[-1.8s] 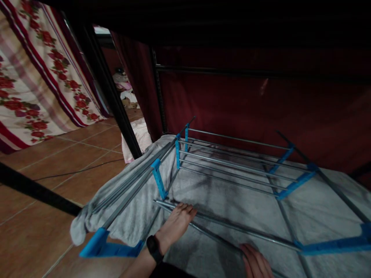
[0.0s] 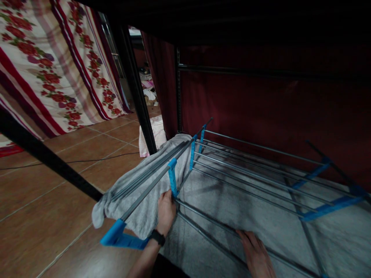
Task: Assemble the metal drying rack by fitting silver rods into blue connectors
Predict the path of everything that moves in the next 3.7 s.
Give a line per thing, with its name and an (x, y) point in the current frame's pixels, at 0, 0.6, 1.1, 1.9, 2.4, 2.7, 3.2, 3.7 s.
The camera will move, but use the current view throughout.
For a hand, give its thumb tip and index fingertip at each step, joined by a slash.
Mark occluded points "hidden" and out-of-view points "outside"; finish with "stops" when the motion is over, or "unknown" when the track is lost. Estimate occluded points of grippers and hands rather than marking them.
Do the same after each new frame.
silver metal rod: (241, 233) (240, 236) (232, 233) (232, 230) stops
right hand: (249, 246)/(234, 232) (201, 217)/(192, 207) (182, 205)/(176, 202) (181, 202)/(176, 199) stops

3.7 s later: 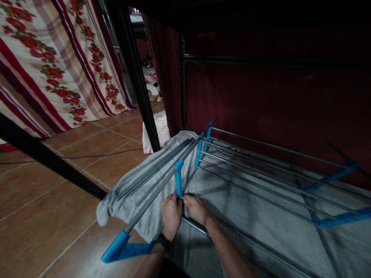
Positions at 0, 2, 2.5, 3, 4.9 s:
metal drying rack with blue connectors: (251, 180) hidden (246, 173) (251, 177) (244, 168)
silver metal rod: (244, 236) (252, 234) stops
silver metal rod: (220, 244) (220, 244) (220, 244) (229, 241) (218, 219)

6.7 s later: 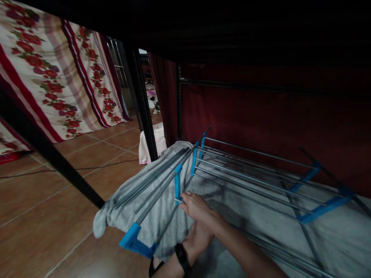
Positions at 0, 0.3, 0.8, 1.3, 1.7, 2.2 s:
left hand: (216, 224)/(220, 217) (210, 233)/(220, 228) (180, 200)/(179, 190) stops
right hand: (182, 206)/(181, 200) (182, 202)/(179, 202) stops

